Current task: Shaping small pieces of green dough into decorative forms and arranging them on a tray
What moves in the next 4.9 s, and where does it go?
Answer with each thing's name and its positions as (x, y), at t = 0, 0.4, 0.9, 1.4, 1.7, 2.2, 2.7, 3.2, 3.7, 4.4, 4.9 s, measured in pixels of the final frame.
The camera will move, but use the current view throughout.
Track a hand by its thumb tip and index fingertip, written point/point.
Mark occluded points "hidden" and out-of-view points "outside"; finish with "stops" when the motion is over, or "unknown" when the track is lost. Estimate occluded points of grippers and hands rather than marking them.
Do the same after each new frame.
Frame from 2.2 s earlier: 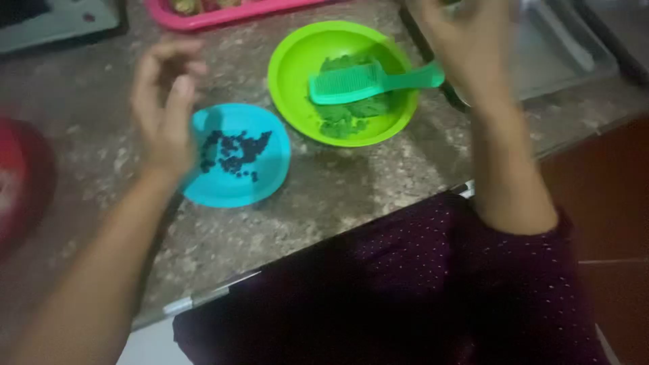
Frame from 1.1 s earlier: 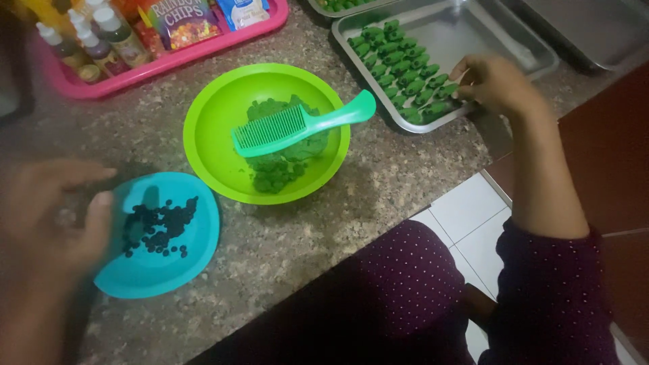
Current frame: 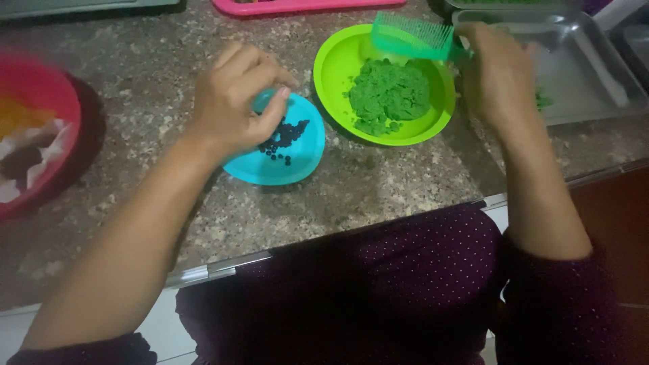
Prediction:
mint green plastic comb: (444, 49) (417, 64) (488, 110) stops
small green dough piece: hidden hidden hidden (354, 122) (345, 126) (345, 111) (387, 54) (391, 63) (379, 38) (382, 51) (389, 63)
left hand: (282, 86)/(287, 87) (295, 97)/(301, 91) (344, 179)/(359, 137) (320, 149)/(343, 142) (309, 145)/(343, 142) (314, 135)/(346, 139) (399, 73)/(407, 6) (380, 69)/(401, 43) (386, 46)/(384, 31) (390, 57)/(396, 44) (386, 58)/(390, 69)
right hand: (473, 70)/(455, 33) (437, 67)/(420, 48) (379, 139)/(372, 132) (373, 127)/(350, 112) (358, 130)/(343, 121) (353, 113)/(352, 109) (388, 71)/(383, 65) (388, 61)/(380, 67) (376, 63)/(388, 27) (393, 57)/(392, 58) (386, 65)/(385, 52)

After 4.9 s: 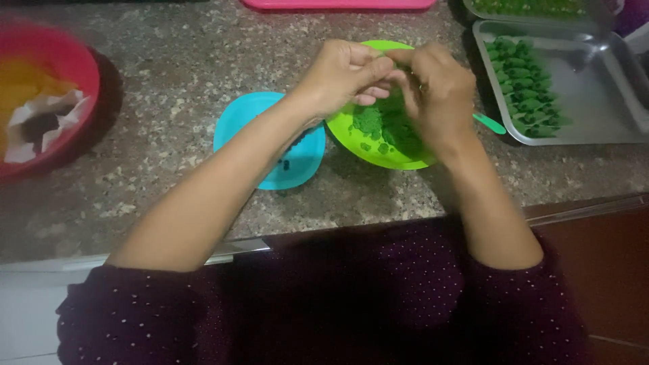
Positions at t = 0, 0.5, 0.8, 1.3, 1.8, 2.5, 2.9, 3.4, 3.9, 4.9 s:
small green dough piece: (396, 67) (382, 47) (385, 59) hidden hidden (389, 46) (394, 57) (400, 70) (397, 56) (398, 61)
left hand: (392, 61)/(396, 72) (376, 43)/(383, 44) (384, 46)/(401, 56) (391, 51)/(396, 66) (399, 66)/(400, 81) (395, 54)/(401, 33) (395, 48)/(409, 53) (397, 62)/(400, 35) (402, 62)/(410, 54) (397, 50)/(413, 51)
right hand: (392, 68)/(391, 55) (411, 59)/(401, 26) (376, 67)/(391, 26) (400, 82)/(392, 26) (394, 73)/(393, 57) (387, 63)/(401, 29) (395, 61)/(401, 64) (391, 79)/(393, 60) (401, 64)/(401, 33) (394, 65)/(405, 44)

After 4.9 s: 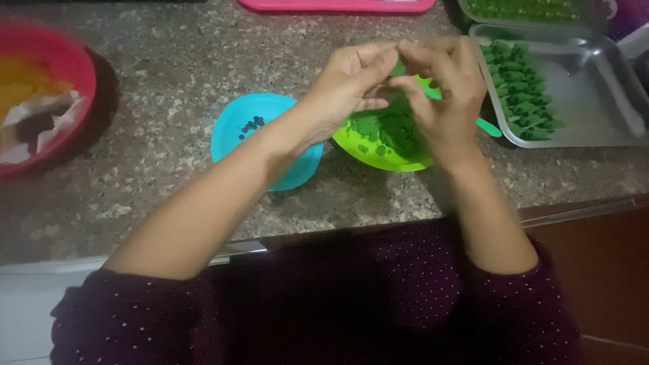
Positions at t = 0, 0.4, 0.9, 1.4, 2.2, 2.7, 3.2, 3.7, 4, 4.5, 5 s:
small green dough piece: (398, 67) (397, 70) (366, 77) hidden hidden hidden hidden hidden (366, 111) (378, 60) (388, 50)
left hand: (396, 56)/(411, 57) (392, 57)/(413, 65) (376, 55)/(384, 36) (363, 86)/(370, 28) (369, 51)/(399, 71) (353, 44)/(404, 60) (342, 42)/(383, 39) (339, 40)/(396, 55) (340, 40)/(399, 59) (355, 31)/(387, 23) (388, 56)/(396, 32)
right hand: (394, 71)/(404, 50) (397, 67)/(405, 54) (375, 76)/(380, 69) (351, 127)/(310, 26) (408, 99)/outside (407, 85)/outside (412, 63)/outside (368, 104)/(367, 5) (406, 30)/(403, 5) (388, 66)/(382, 51) (400, 49)/(400, 39)

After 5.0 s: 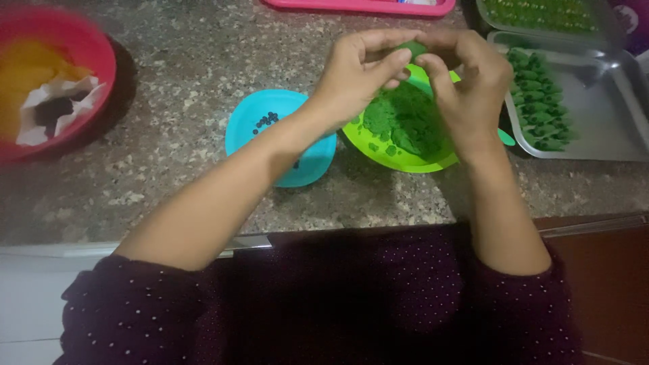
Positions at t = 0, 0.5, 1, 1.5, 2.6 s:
small green dough piece: (410, 50) (408, 55) (409, 65) (399, 71) (396, 71)
left hand: (409, 56)/(417, 33) (402, 49)/(415, 48) (409, 58)/(422, 60) (408, 49)/(424, 55) (396, 41)/(416, 60)
right hand: (422, 49)/(422, 40) (438, 38)/(427, 47) (415, 61)/(414, 52) (414, 51)/(416, 54) (409, 59)/(405, 54)

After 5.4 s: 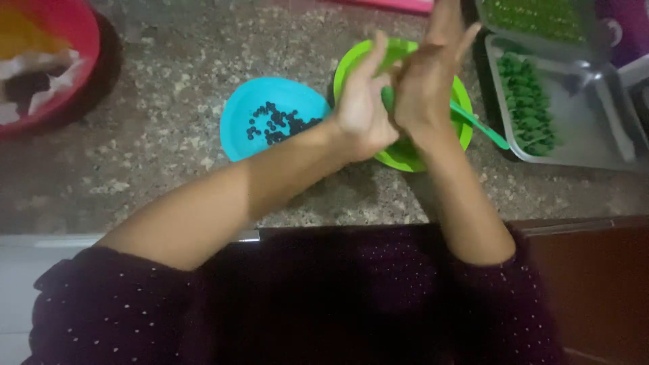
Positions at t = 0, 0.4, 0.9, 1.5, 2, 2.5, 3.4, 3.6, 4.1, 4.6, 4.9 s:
mint green plastic comb: (458, 111) (458, 111) (458, 111) (458, 111) (458, 111) (458, 111) (483, 73) (448, 71) (411, 86) (415, 97) (408, 94)
small green dough piece: (388, 98) (390, 98) (384, 80) (385, 79) (386, 79) (390, 81) (518, 56) (475, 61) (402, 103) (419, 77) (409, 80)
left hand: (380, 36)/(429, 56) (373, 30)/(414, 66) (371, 16)/(426, 51) (386, 33)/(428, 66) (402, 35)/(425, 18) (398, 35)/(417, 22) (404, 31)/(383, 18) (414, 29)/(394, 34) (346, 1)/(408, 48) (383, 25)/(421, 45) (395, 38)/(419, 50)
right hand: (438, 56)/outside (458, 64)/(409, 28) (372, 80)/(375, 70) (411, 60)/outside (385, 91)/(397, 68) (391, 88)/(407, 55) (501, 64)/(526, 63) (469, 67)/(488, 54) (413, 93)/(416, 85) (418, 83)/(418, 63) (409, 84)/(420, 78)

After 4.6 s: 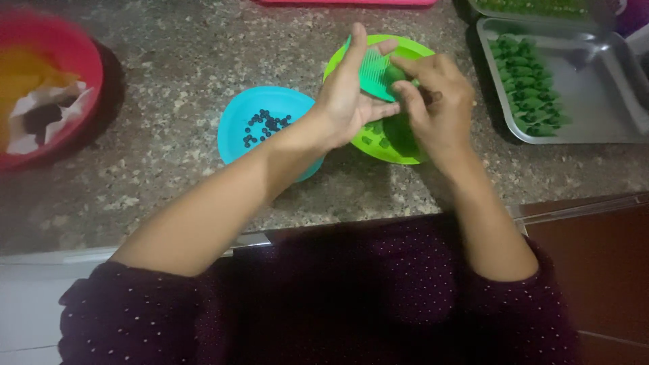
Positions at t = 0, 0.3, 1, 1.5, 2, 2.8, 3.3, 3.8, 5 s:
mint green plastic comb: (393, 93) (387, 91) (374, 28) (376, 34) (394, 85) (378, 72) (390, 81) (396, 102) hidden
small green dough piece: (396, 74) (387, 78) hidden hidden hidden (374, 46) (388, 40) (393, 36) (352, 59)
left hand: (354, 28)/(398, 41) (367, 39)/(397, 47) (358, 35)/(396, 29) (375, 46)/(400, 58) (381, 51)/(390, 41) (358, 39)/(373, 31) (367, 48)/(374, 39) (358, 19)/outside (368, 24)/(394, 20)
right hand: (397, 79)/(393, 60) (386, 81)/(397, 75) (378, 30)/outside (399, 17)/outside outside (369, 52)/(374, 40) (391, 55)/(387, 30) (393, 48)/(394, 21) (354, 95)/(378, 59)

